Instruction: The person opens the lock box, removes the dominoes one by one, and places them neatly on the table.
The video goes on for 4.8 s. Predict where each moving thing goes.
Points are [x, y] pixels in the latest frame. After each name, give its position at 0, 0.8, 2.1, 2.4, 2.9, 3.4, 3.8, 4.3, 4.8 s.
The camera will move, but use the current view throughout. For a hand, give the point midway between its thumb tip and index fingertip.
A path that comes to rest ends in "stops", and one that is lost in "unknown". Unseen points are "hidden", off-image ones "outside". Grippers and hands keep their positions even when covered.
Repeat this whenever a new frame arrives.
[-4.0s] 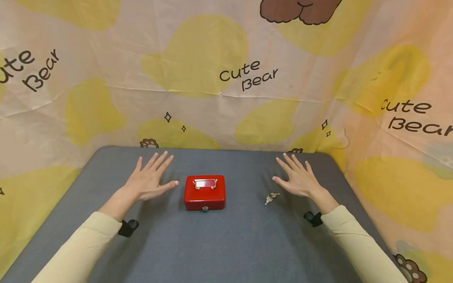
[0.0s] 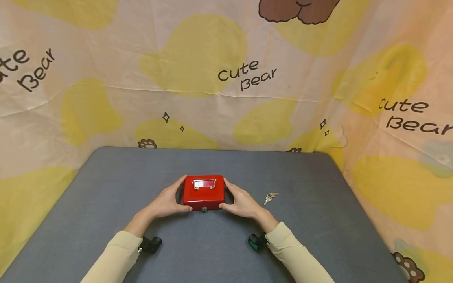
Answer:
red metal lock box: [204, 193] [209, 192] [225, 193] [225, 193] [225, 193] [226, 192] [225, 190] stops
left hand: [187, 192] [192, 191] [208, 191] [207, 191] [207, 192] [207, 191] [207, 189] stops
right hand: [219, 192] [224, 191] [239, 192] [240, 193] unknown

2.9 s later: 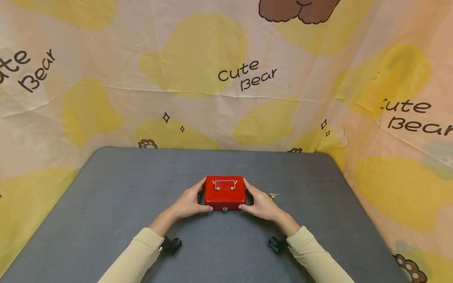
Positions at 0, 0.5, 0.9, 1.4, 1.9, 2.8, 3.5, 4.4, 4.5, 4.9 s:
red metal lock box: [225, 193] [225, 193] [225, 190] [225, 189] [224, 188] [221, 186] [218, 185] [214, 185] stops
left hand: [207, 192] [207, 192] [207, 189] [207, 188] [207, 186] [204, 187] [202, 189] [199, 190] stops

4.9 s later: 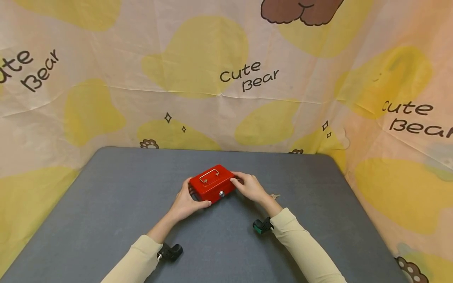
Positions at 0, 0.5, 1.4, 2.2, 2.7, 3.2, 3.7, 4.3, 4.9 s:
small silver keys on a ring: [275, 197] [275, 197] [275, 197] [271, 199] [271, 198] [271, 199] [268, 198] [261, 194] [252, 190]
right hand: [227, 177] [228, 176] [258, 179] [266, 196] [266, 199] [266, 200] [264, 200] [258, 196] [248, 191]

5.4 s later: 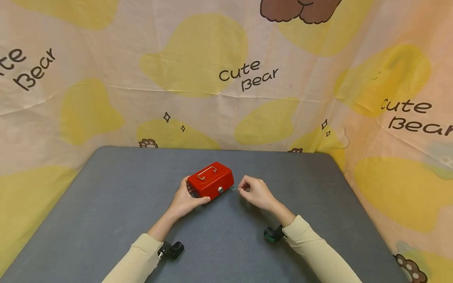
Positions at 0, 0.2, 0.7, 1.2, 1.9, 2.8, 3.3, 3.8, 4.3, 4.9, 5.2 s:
small silver keys on a ring: [240, 189] [235, 189] [229, 191] [226, 191] [225, 190] [224, 189] [224, 190] [223, 192] [224, 196] stops
right hand: [237, 190] [233, 191] [227, 192] [226, 192] [222, 192] [222, 190] [223, 193] stops

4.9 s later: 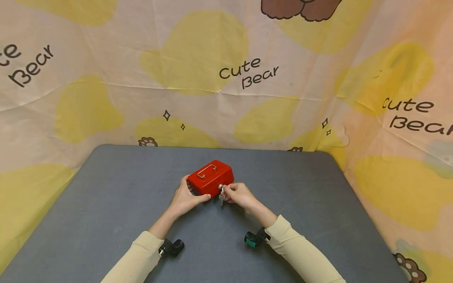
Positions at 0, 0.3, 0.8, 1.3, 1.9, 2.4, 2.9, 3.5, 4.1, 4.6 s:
red metal lock box: [210, 178] [210, 179] [210, 178] [210, 179] [210, 179] [210, 179] [211, 179] [211, 179] [215, 182] [218, 183]
right hand: [220, 192] [219, 192] [220, 190] [230, 178] [229, 172] [224, 174] [222, 174] [223, 176] [227, 177] [230, 179]

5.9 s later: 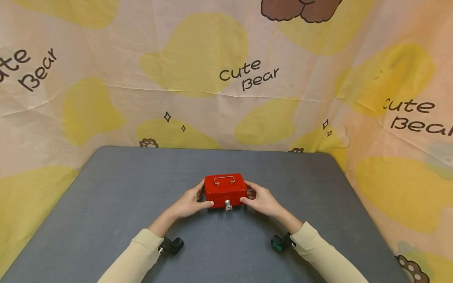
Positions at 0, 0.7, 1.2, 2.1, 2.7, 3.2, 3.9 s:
small silver keys on a ring: [229, 208] [227, 217] [226, 220] stops
left hand: [206, 190] [207, 194] stops
right hand: [239, 191] [240, 198] [240, 201] [241, 203] [240, 198] stops

